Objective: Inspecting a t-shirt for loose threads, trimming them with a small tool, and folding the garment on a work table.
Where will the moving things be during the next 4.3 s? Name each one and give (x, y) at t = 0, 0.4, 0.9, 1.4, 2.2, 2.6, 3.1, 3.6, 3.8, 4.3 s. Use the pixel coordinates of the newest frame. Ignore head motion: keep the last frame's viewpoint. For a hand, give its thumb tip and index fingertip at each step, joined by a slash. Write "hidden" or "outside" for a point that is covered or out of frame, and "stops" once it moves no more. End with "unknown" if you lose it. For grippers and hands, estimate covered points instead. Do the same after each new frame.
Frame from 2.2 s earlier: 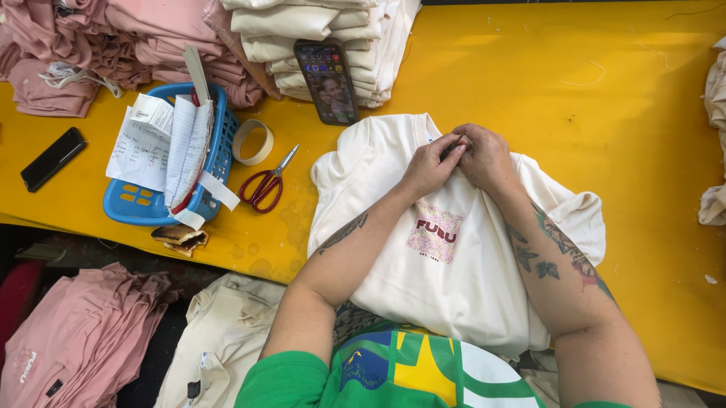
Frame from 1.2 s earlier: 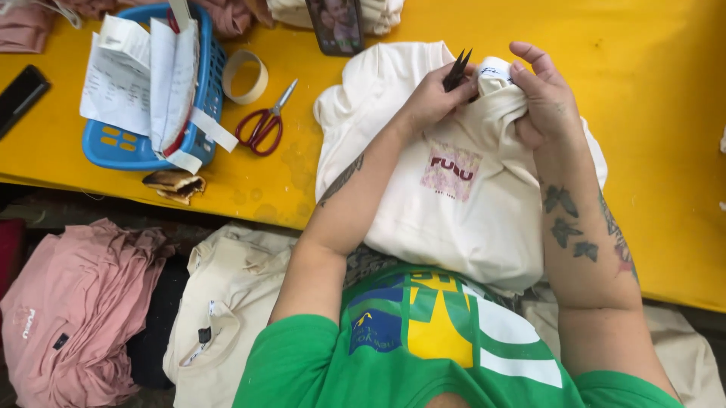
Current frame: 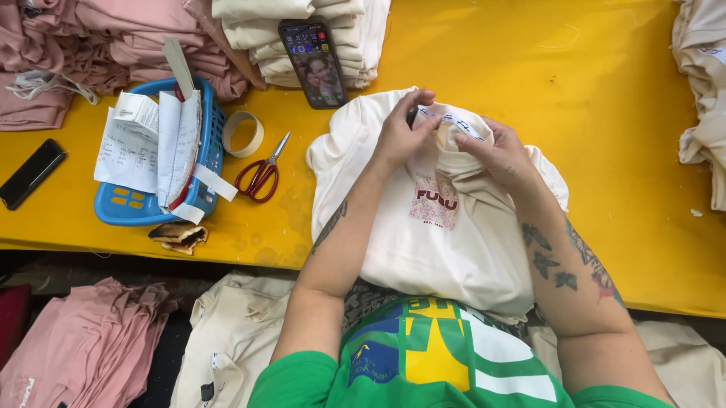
cream FUBU t-shirt with pink square print: (436, 204) (439, 205) (450, 206) (456, 207) (437, 208) stops
black thread snips: (413, 112) (412, 117) (380, 102) (378, 101) (444, 135) (421, 116) (430, 117) (413, 116) (345, 95) (322, 91)
left hand: (439, 116)/(432, 96) (412, 131)/(415, 112) (403, 107)/(404, 105) (398, 98)/(401, 98) (464, 135)/(462, 121) (439, 115)/(434, 119) (442, 123)/(436, 122) (420, 115)/(421, 111) (348, 90)/(344, 78) (317, 94)/(302, 67)
right hand: (455, 136)/(450, 127) (521, 114)/(529, 95) (588, 87)/(599, 77) (599, 96)/(619, 82) (486, 124)/(502, 90) (479, 126)/(492, 93) (461, 138)/(476, 107) (476, 135)/(479, 120) (451, 144)/(457, 131) (444, 153)/(445, 146)

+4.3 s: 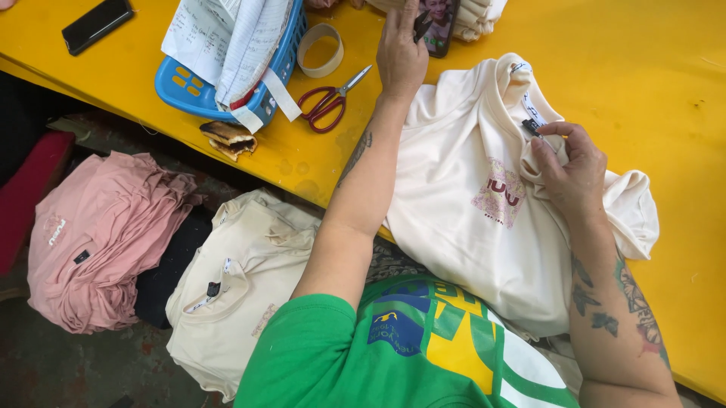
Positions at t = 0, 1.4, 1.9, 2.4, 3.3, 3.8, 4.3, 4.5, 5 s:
cream FUBU t-shirt with pink square print: (501, 195) (497, 192) (496, 193) (497, 191) (485, 186) stops
black thread snips: (421, 26) (453, 71) stops
smartphone with lit screen: (437, 20) (435, 20) (431, 23) (427, 26) (598, 47) (583, 64) (586, 62) (579, 63) (585, 60)
left hand: (416, 28)/outside (402, 6)/outside unknown
right hand: (537, 142)/(541, 135) (538, 135)/(540, 133) (537, 135)/(540, 134) (540, 132)/(542, 131) (607, 64)/(584, 49) (607, 67)/(590, 59) (612, 64)/(590, 55) (614, 65)/(588, 53) (617, 62)/(590, 49)

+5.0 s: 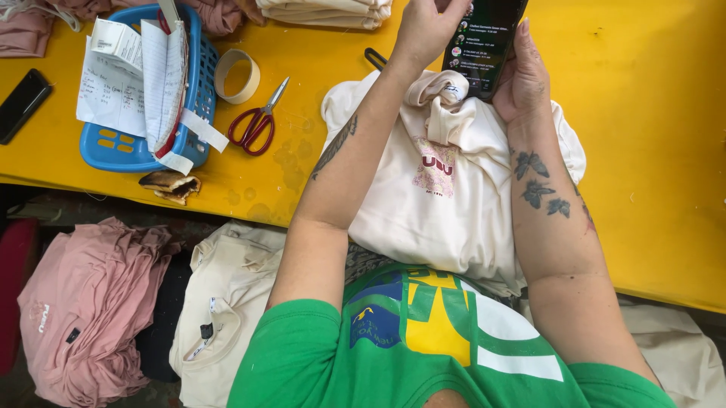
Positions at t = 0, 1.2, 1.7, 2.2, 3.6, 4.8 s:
smartphone with lit screen: (484, 34) (485, 35) (483, 38) (485, 37) (512, 39) (513, 39)
right hand: (524, 23)/(499, 15) (525, 20)/(500, 11) (521, 22)/(500, 13) (522, 21)/(507, 15) (561, 22)/(558, 22) (558, 22)/(557, 25)

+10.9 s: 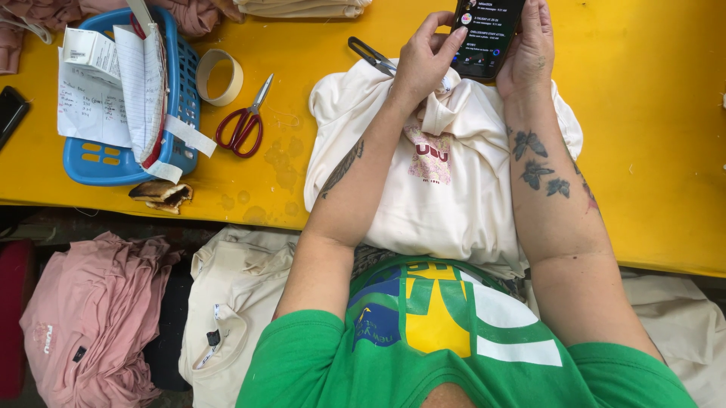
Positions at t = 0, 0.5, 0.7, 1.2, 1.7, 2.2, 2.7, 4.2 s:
left hand: (462, 33)/(457, 23) (470, 45)/(458, 21) (471, 45)/(459, 22) (469, 43)/(458, 21) (470, 58)/(459, 12) (466, 43)/(456, 21) (466, 46)/(457, 19) (476, 61)/(457, 4)

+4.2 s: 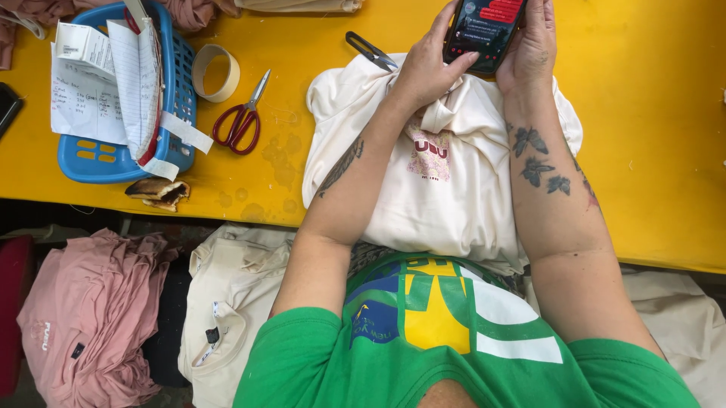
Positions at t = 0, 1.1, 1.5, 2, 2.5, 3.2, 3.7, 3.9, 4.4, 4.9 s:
smartphone with lit screen: (487, 20) (486, 19) (487, 19) (492, 20) (498, 15) (506, 0) outside (724, 12) outside outside
left hand: (476, 56)/outside (485, 65)/outside (486, 64)/outside (478, 50)/outside (484, 12)/outside (474, 21)/outside (502, 6)/outside (503, 19)/(511, 3) (480, 26)/(492, 19) (415, 38)/(417, 35)

